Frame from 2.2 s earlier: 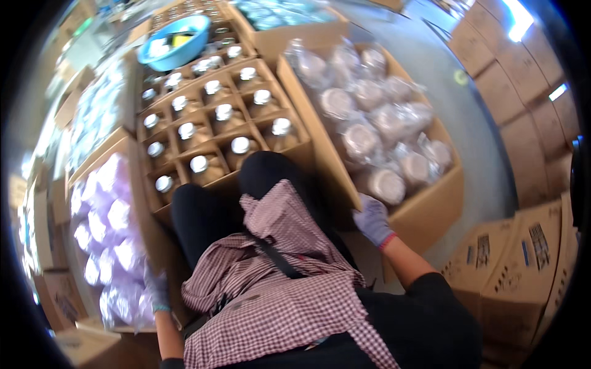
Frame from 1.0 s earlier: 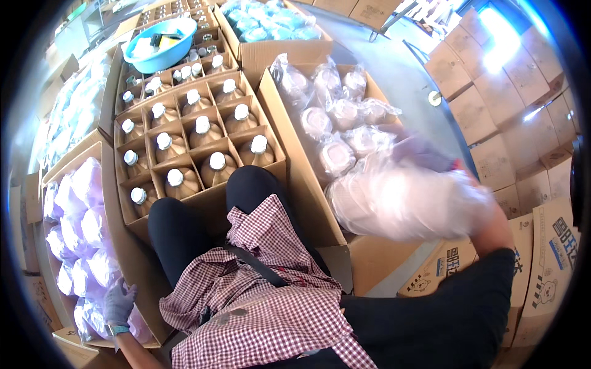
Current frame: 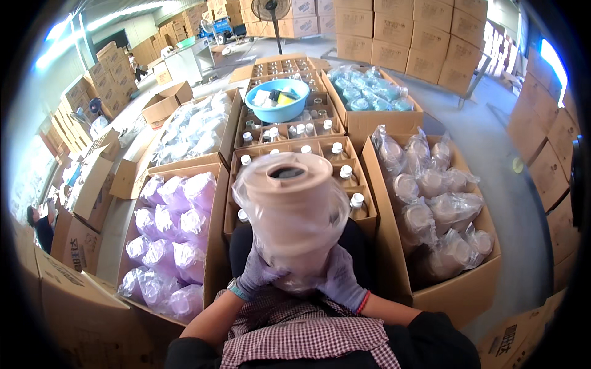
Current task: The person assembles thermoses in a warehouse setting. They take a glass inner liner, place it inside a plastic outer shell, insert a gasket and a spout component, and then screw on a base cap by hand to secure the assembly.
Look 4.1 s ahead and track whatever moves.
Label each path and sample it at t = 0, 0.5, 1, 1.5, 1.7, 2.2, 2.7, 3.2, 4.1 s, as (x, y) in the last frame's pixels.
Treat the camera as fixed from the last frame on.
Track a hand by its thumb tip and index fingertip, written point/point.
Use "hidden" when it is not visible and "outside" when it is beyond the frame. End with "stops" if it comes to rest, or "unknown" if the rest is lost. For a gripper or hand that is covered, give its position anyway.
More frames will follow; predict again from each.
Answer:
pink thermos shell: (292, 221) (289, 230) (277, 213) (296, 221) (297, 210) stops
clear plastic bag: (291, 226) (270, 269) (291, 265) stops
pink base cap with black center: (287, 174) (290, 174) (284, 171) (289, 165) (283, 151) (299, 131) (262, 131) (230, 129) (245, 195)
silver glass liner with white cap: (356, 208) (356, 208) (356, 208) (356, 208) (356, 208) (356, 208) (356, 208) (354, 184) (282, 120)
left hand: (290, 273)/(269, 226) (240, 277)/(251, 265) (338, 230)/(344, 196) (302, 223)/(263, 147) (239, 133)/(229, 128) (282, 156)/(281, 153) (233, 138)/(233, 128) (215, 145)/(226, 130) (210, 170)/(216, 178)
right hand: (305, 279)/(326, 241) (282, 224)/(285, 192) (305, 153)/(283, 160) (321, 142)/(288, 148) (315, 172)/(316, 164) (328, 133)/(303, 113) (336, 138)/(334, 127) (342, 169)/(351, 153) (308, 138)/(311, 114)

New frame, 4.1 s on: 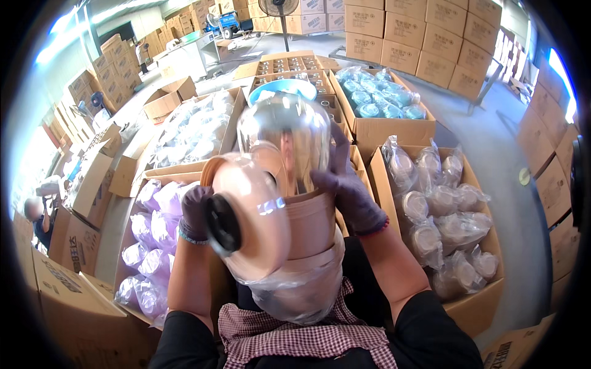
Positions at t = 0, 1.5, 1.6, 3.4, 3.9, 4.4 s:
pink thermos shell: (299, 249) (299, 249) (299, 249) (299, 249) (290, 270) (256, 265)
clear plastic bag: (297, 293) (297, 293) (297, 293) (297, 293) (297, 293) (284, 287)
pink base cap with black center: (242, 218) (299, 133) (316, 134) hidden (341, 198) (341, 198)
silver glass liner with white cap: (284, 143) (281, 232) (281, 232) (281, 232) (288, 228) hidden
left hand: (203, 189)/(210, 198) (263, 164)/(264, 143) (286, 167)/(280, 141) (305, 194)/(300, 183) (324, 199)/(306, 186) (215, 279)/(214, 254)
right hand: (316, 167)/(320, 130) (367, 131)/(342, 108) (378, 129)/(355, 110) unknown

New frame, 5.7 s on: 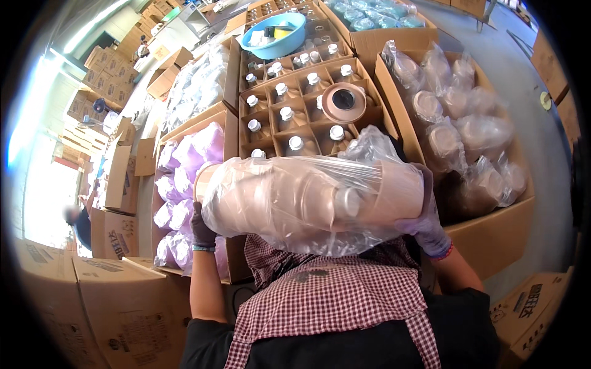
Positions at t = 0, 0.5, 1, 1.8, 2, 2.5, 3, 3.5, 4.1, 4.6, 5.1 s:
pink thermos shell: (305, 201) (247, 204) (238, 188) (238, 182) (235, 183) (241, 176) (256, 139) stops
clear plastic bag: (309, 205) (332, 208) (335, 183) (366, 178) (373, 176) (379, 180) (363, 182) (367, 193) (362, 199) (380, 194) (393, 191)
silver glass liner with white cap: (344, 202) (259, 225) (259, 198) (261, 181) (257, 186) (271, 158) hidden hidden hidden hidden hidden
pink cup lid: (399, 191) (436, 197) (432, 178) stops
left hand: (190, 205)/(209, 196) (208, 191)/(206, 183) (212, 178)/(210, 171) (209, 183)/(206, 174) (207, 185)/(203, 177) (209, 197)/(208, 187) (195, 172)/(201, 161) (216, 145)/(213, 147) (213, 163)/(196, 163) (309, 242)/(313, 226) (354, 205)/(356, 188)
right hand: (394, 226)/(409, 167) (446, 212)/(440, 194) (374, 215)/(371, 144) (392, 158)/(383, 158) (392, 161)/(380, 160) (395, 172)/(388, 165) (387, 183)/(381, 173) (393, 203)/(388, 187) (418, 239)/(395, 188) (312, 225)/(317, 216) (253, 225)/(268, 223)

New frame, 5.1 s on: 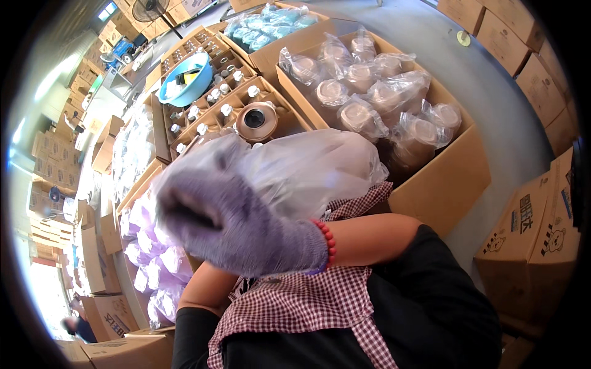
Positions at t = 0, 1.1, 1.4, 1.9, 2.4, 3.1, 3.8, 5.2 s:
clear plastic bag: (291, 175) (251, 180) (247, 201) (241, 214) (256, 211) (475, 89) (396, 101) (396, 101)
pink cup lid: (351, 159) (294, 143) (271, 155) (220, 186) (216, 193) (212, 200) (227, 187) (249, 114)
left hand: (283, 204)/(280, 189) (267, 188)/(266, 165) (251, 205)/(250, 179) (229, 232)/(223, 205) (222, 234)/(220, 211) (220, 230)/(214, 220) (230, 220)/(223, 212) (198, 203)/(213, 189)
right hand: (165, 230)/(175, 225) (314, 146)/(319, 124) (291, 157)/(289, 143) (290, 136)/(286, 136) (306, 129)/(302, 116) (435, 98)/(437, 94) (355, 143)/(356, 128) (253, 128)/(249, 95)

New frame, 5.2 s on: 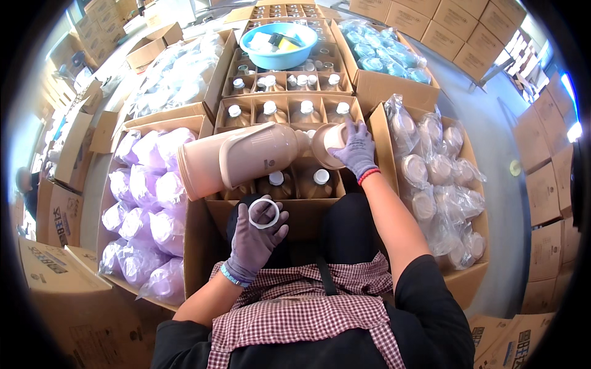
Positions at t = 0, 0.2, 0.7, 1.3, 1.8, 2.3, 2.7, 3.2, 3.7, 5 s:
pink thermos shell: (242, 159) (242, 159) (242, 159) (236, 158) (219, 172) (222, 218) (260, 268) (268, 311) (372, 342) (312, 253)
silver glass liner with white cap: hidden hidden hidden hidden hidden (322, 177) (348, 255) (345, 300) (212, 266) (297, 284)
white gasket ring: (263, 213) (263, 208) (291, 194) (297, 144) (306, 143) (333, 225) hidden hidden hidden (368, 272)
left hand: (241, 205)/(266, 198) (247, 204)/(265, 194) (258, 206)/(249, 188) (196, 180)/(194, 171) (167, 203)/(162, 188) (147, 272)/(136, 245) (159, 257)/(183, 237) (198, 260)/(214, 247) (181, 269)/(206, 252) (298, 292)/(268, 226)
right hand: (330, 152)/(348, 117) (310, 152)/(327, 121) (293, 186)/(288, 183) (298, 141)/(296, 140) (306, 136)/(303, 134) (338, 198)/(325, 170) (344, 329)/(377, 273) outside (451, 363)/(485, 317) (363, 278)/(347, 210)

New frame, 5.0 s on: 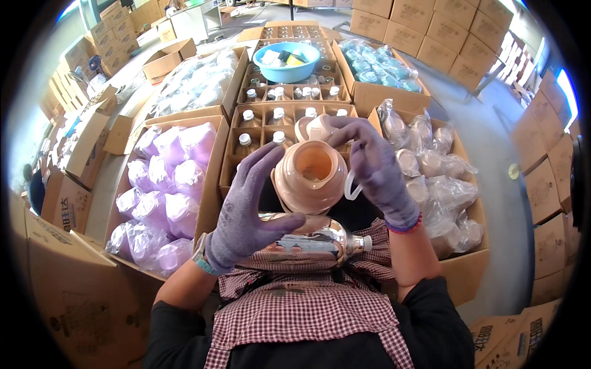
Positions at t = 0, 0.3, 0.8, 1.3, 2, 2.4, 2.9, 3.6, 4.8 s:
white gasket ring: (354, 184) (335, 186) (308, 178) (289, 218) (315, 158) (314, 163) (316, 162) hidden (315, 168)
left hand: (300, 218)/(279, 153) (336, 208)/(320, 168) (295, 177)/(290, 161) (276, 201)/(275, 194) (326, 202)/(297, 135) (323, 201)/(302, 138) (321, 204)/(300, 143) (316, 207)/(303, 145) (324, 191)/(305, 174)
right hand: (345, 166)/(335, 146) (376, 136)/(326, 134) (340, 181)/(338, 150) (310, 234)/(298, 212) (324, 176)/(335, 175) (322, 180)/(333, 180) (325, 179)/(336, 179) (315, 189)/(325, 183) (333, 186)/(322, 142)

